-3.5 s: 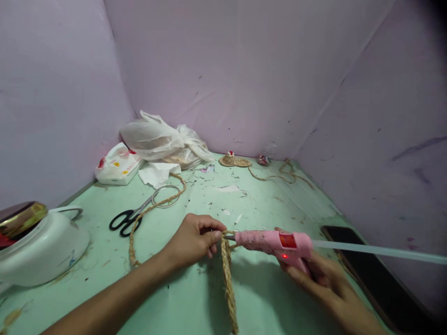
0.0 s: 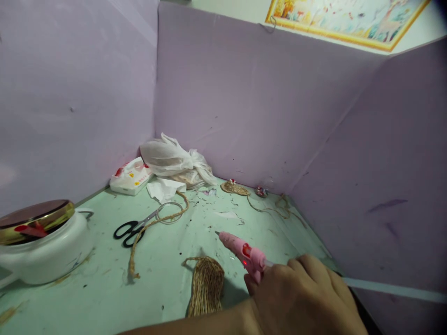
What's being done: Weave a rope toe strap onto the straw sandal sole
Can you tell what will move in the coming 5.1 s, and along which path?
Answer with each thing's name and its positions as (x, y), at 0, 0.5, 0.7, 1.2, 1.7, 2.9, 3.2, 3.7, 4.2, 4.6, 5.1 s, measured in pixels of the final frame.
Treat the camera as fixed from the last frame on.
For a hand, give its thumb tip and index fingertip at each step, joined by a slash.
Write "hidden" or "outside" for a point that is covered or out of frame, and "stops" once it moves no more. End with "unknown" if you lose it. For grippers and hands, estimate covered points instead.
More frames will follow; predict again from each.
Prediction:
pink hot glue gun: (246, 254) (273, 244) (278, 244) (257, 248) (275, 249) (260, 246) (260, 245) (258, 245) (258, 246) (270, 244) (296, 265)
woven straw sandal sole with rope strap: (207, 292) (207, 292) (207, 292) (213, 301) (237, 285) (294, 298) (301, 303) (287, 305) (282, 305) (257, 299) (265, 308)
left hand: (320, 281)/(323, 294) (239, 233)/(249, 238) (182, 241)/(190, 243) (204, 287)/(195, 294) (213, 278)/(206, 284) (252, 263)/(241, 276) (249, 268)/(237, 276) (241, 270)/(232, 273) (240, 271)/(229, 275) (232, 260)/(220, 258) (231, 267)/(225, 277)
right hand: (257, 263)/(246, 258) (271, 266)/(263, 262) (269, 267)/(266, 262) (246, 265)/(246, 277) (257, 261)/(262, 274) (242, 270)/(249, 268) (242, 270)/(250, 266) (243, 270)/(248, 269) (241, 272)/(247, 273) (251, 261)/(258, 260) (288, 284)/(276, 274)

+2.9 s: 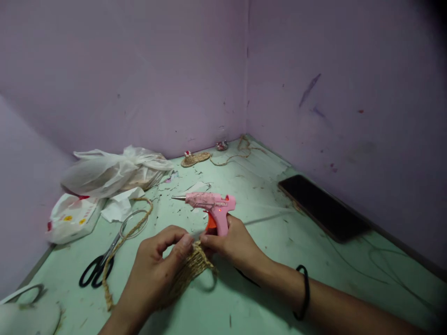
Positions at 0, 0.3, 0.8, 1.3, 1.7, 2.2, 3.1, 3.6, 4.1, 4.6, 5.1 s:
pink hot glue gun: (213, 207) (212, 206) (211, 206) (211, 207) (222, 198) (243, 205) (233, 230) (234, 231) (233, 231) (234, 231) (234, 200)
woven straw sandal sole with rope strap: (184, 273) (194, 271) (198, 273) (193, 276) (179, 282) (158, 305) (185, 272) (184, 270) (184, 268) (184, 269) (170, 281)
left hand: (194, 235)/(194, 250) (193, 241)/(189, 253) (199, 242)/(195, 248) (199, 243)/(194, 252) (192, 237)/(184, 241) (187, 247)/(187, 257) (182, 247)/(182, 257) (181, 247)/(183, 257) (181, 247)/(182, 257) (181, 247)/(182, 257) (174, 245)/(174, 252)
right hand: (203, 240)/(209, 233) (203, 239)/(209, 231) (204, 239)/(209, 234) (203, 241)/(210, 238) (208, 226)/(217, 219) (235, 229)/(232, 223) (237, 245)/(237, 250) (239, 247)/(240, 252) (238, 247)/(243, 253) (239, 245)/(242, 252) (234, 211)/(233, 218)

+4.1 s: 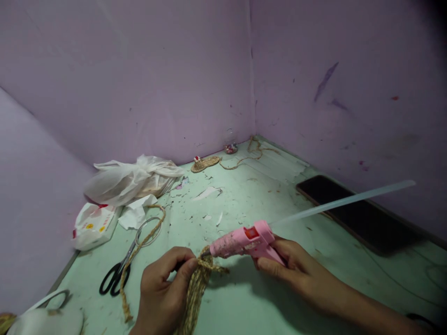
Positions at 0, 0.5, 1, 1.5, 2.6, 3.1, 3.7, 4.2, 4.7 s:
pink hot glue gun: (249, 241) (249, 241) (247, 206) (242, 209) stops
woven straw sandal sole with rope strap: (196, 290) (196, 291) (189, 295) (181, 302) (189, 279) (188, 287) (185, 294) (185, 298) (191, 288)
left hand: (193, 258)/(195, 269) (193, 259)/(195, 270) (187, 256)/(187, 263) (176, 259)/(175, 264) (152, 270)/(156, 276) (153, 264)/(157, 272) (157, 262)/(161, 278) (158, 264)/(160, 286) (156, 260)/(163, 273)
right hand: (255, 261)/(261, 268) (256, 259)/(260, 267) (248, 219)/(248, 226) outside/(203, 316) (190, 268)/(202, 251) (189, 275)/(200, 258) (184, 283)/(199, 265) (185, 287)/(202, 276) (191, 278)/(207, 264)

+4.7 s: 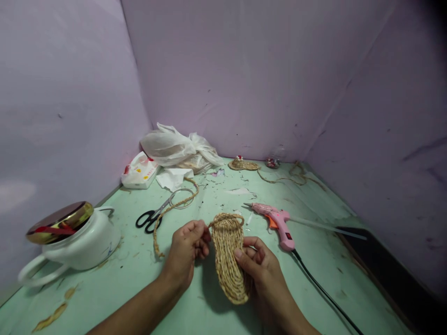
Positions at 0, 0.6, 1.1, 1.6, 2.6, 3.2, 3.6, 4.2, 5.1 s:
woven straw sandal sole with rope strap: (230, 257) (226, 255) (227, 254) (227, 256) (230, 259) (231, 256) (233, 250) (228, 250) (230, 244)
left hand: (207, 221)/(206, 234) (210, 229)/(207, 221) (213, 229)/(207, 225) (213, 223)/(208, 233) (210, 233)/(206, 242) (211, 231)/(207, 240) (209, 223)/(212, 226) (212, 226)/(210, 226) (212, 224)/(207, 223)
right hand: (235, 249)/(241, 246) (231, 250)/(239, 250) (231, 247)/(239, 244) (231, 250)/(236, 242) (230, 250)/(237, 244) (233, 248)/(239, 242) (237, 242)/(244, 238) (233, 243)/(239, 244) (233, 239)/(241, 243)

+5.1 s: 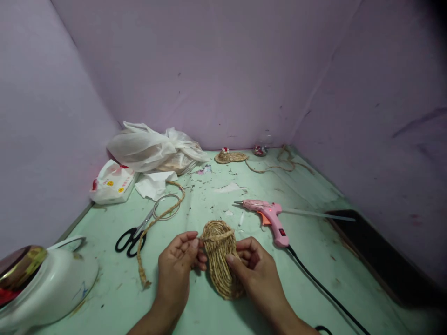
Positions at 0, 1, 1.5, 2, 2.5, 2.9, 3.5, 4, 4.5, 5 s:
woven straw sandal sole with rope strap: (222, 259) (220, 281) (219, 278) (222, 287) (226, 273) (224, 273) (226, 275) (224, 272) (225, 277) (221, 258)
left hand: (200, 240)/(195, 236) (221, 259)/(214, 259) (219, 257)/(216, 262) (208, 255)/(205, 266) (191, 235)/(200, 237) (213, 252)/(211, 237) (216, 253)/(211, 245) (208, 248)/(203, 235) (211, 251)/(207, 254) (211, 260)/(209, 265)
right hand: (224, 255)/(234, 254) (229, 257)/(229, 246) (228, 255)/(228, 241) (224, 262)/(223, 244) (230, 254)/(234, 233) (230, 252)/(236, 237) (229, 251)/(235, 240) (230, 249)/(233, 237) (227, 254)/(236, 231) (219, 270)/(222, 270)

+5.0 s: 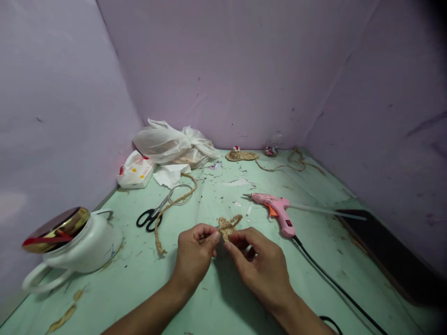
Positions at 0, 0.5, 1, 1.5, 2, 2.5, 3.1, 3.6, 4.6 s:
woven straw sandal sole with rope strap: (229, 234) (226, 235) (235, 256) (236, 256) (236, 256) (239, 256) (237, 255) (234, 250) (230, 266)
left hand: (221, 234)/(218, 240) (209, 238)/(212, 244) (212, 228)/(210, 233) (205, 221)/(205, 228) (213, 197)/(207, 209) (220, 203)/(215, 217) (205, 191)/(205, 203) (226, 242)/(226, 237) (229, 255)/(223, 247)
right hand: (227, 244)/(229, 245) (226, 247)/(224, 247) (241, 236)/(242, 237) (249, 225)/(248, 219) (241, 231)/(243, 219) (246, 225)/(240, 217) (248, 212)/(242, 214) (259, 212)/(257, 213) (252, 231)/(255, 238)

